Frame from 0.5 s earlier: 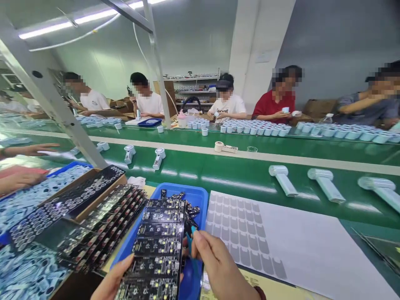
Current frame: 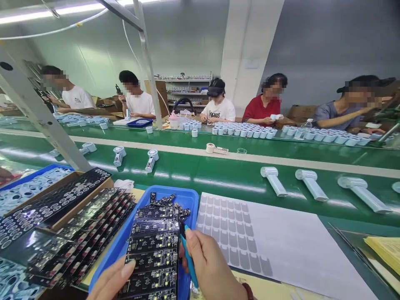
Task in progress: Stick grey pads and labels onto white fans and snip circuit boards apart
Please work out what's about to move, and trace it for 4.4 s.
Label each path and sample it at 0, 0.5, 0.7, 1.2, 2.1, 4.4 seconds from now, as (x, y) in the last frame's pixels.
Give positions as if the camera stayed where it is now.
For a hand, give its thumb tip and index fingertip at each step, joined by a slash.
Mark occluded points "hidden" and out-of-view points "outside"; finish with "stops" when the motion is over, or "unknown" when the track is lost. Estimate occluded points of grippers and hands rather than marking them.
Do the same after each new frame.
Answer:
blue-handled cutters: (186, 246) (176, 237) (177, 230) (170, 244) (172, 248) hidden
black circuit board panel: hidden (151, 259) (149, 256) (150, 265) (148, 246) hidden
right hand: (185, 226)/(181, 256) (174, 217)/(182, 244) (176, 210)/(180, 237) (175, 219)/(176, 247) (172, 228)/(175, 261) unknown

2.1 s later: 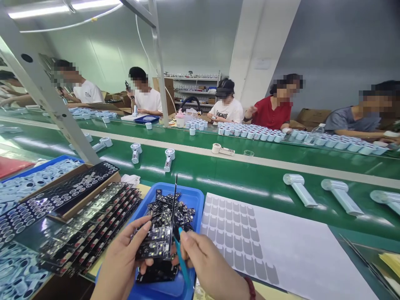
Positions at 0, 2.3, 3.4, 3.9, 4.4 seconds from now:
blue-handled cutters: (179, 247) hidden (193, 228) (188, 221) (187, 216)
black circuit board panel: (88, 222) hidden hidden (161, 238) (157, 239)

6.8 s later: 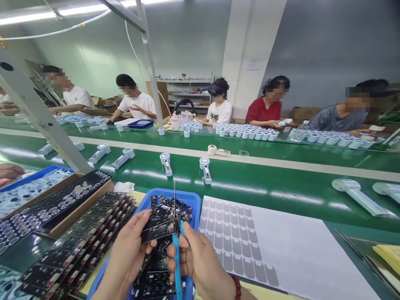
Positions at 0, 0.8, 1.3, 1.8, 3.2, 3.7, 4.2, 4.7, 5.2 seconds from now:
blue-handled cutters: (177, 244) (172, 259) (200, 286) (307, 239) (311, 242) stops
white handheld fan: (206, 169) (206, 169) (206, 169) (206, 169) (206, 243) (208, 245) (210, 247) (212, 248) (209, 261)
grey adhesive pad: hidden hidden hidden hidden hidden (257, 295) (253, 290) (252, 288) hidden
left hand: (156, 211)/(152, 210) (152, 193)/(160, 195) unknown
right hand: (185, 219)/(181, 247) (171, 249)/(169, 280) (200, 292)/(204, 291) (299, 241)/(295, 235) (279, 271)/(272, 251) outside/(264, 261) (262, 296)/(261, 262) (257, 293)/(257, 261) (291, 299)/(281, 282)

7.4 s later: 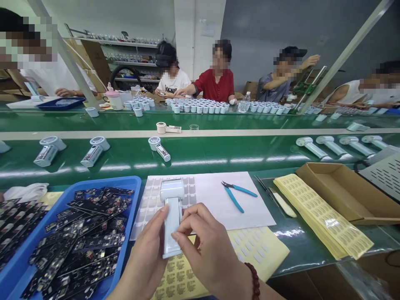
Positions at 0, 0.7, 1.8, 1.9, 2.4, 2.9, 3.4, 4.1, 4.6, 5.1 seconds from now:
white handheld fan: (173, 216) (141, 151) (178, 150) stops
white handheld fan: (159, 148) (159, 148) (151, 219) (152, 223) (148, 231) (150, 234) (153, 247) (157, 249) (164, 235) (165, 214)
grey adhesive pad: hidden hidden (163, 254) (158, 260) (152, 256) (155, 256) hidden hidden hidden hidden
small clear printed label: hidden hidden hidden hidden hidden hidden hidden hidden (178, 261) (168, 239)
left hand: (170, 208)/(176, 202) (152, 138)/(151, 140) (158, 207)/(162, 204) (160, 209)/(160, 211) (160, 211)/(160, 215) (160, 214)/(157, 220) (170, 241)/(169, 236) (174, 241)/(174, 237) (172, 218)/(175, 217) (166, 204)/(170, 198)
right hand: (181, 232)/(181, 239) (195, 183)/(189, 174) (173, 246)/(178, 211) (167, 253)/(173, 216) (162, 257)/(168, 214) (159, 260)/(166, 213) (197, 263)/(197, 267) (197, 264)/(195, 272) (182, 255)/(187, 261) (176, 231)/(175, 237)

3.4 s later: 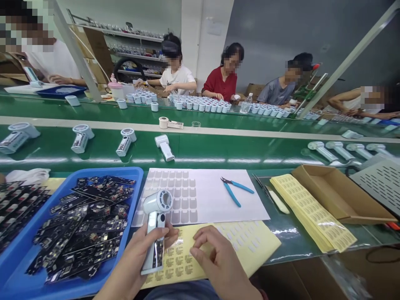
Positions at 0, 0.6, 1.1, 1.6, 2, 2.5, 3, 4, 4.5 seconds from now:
white handheld fan: (156, 231) (160, 233) (168, 219) (170, 199) (168, 149) (167, 135) (190, 143) stops
white handheld fan: (126, 142) (126, 142) (126, 142) (126, 142) (126, 142) (126, 142) (135, 165) (155, 218) (154, 218)
small clear printed label: hidden hidden (179, 243) (170, 225) hidden hidden hidden hidden hidden
left hand: (170, 228)/(169, 224) (174, 228)/(174, 225) (174, 206)/(175, 206) (168, 193)/(171, 188) (174, 166)/(174, 160) (163, 135)/(159, 135) unknown
right hand: (194, 249)/(194, 253) (195, 251)/(192, 258) (183, 239)/(187, 244) (177, 217)/(176, 223) (202, 182)/(199, 177) (199, 187)/(189, 176) (197, 185)/(190, 174) (168, 241)/(174, 203) (165, 243)/(171, 202)

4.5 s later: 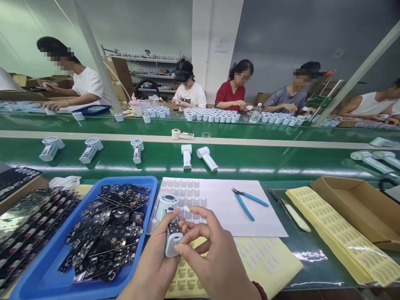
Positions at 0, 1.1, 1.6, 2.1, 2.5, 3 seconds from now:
white handheld fan: (171, 224) (176, 241) (181, 236) (187, 219) (190, 174) (180, 151)
small clear printed label: hidden hidden (200, 271) (185, 245) hidden hidden
left hand: (181, 211)/(178, 217) (191, 243)/(189, 237) (189, 225)/(186, 225) (181, 207)/(183, 203) (195, 188)/(194, 178) (176, 146)/(172, 145)
right hand: (180, 251)/(185, 211) (209, 274)/(208, 283) (202, 264)/(207, 270) (190, 237)/(191, 242) (211, 191)/(208, 187) (213, 207)/(199, 196)

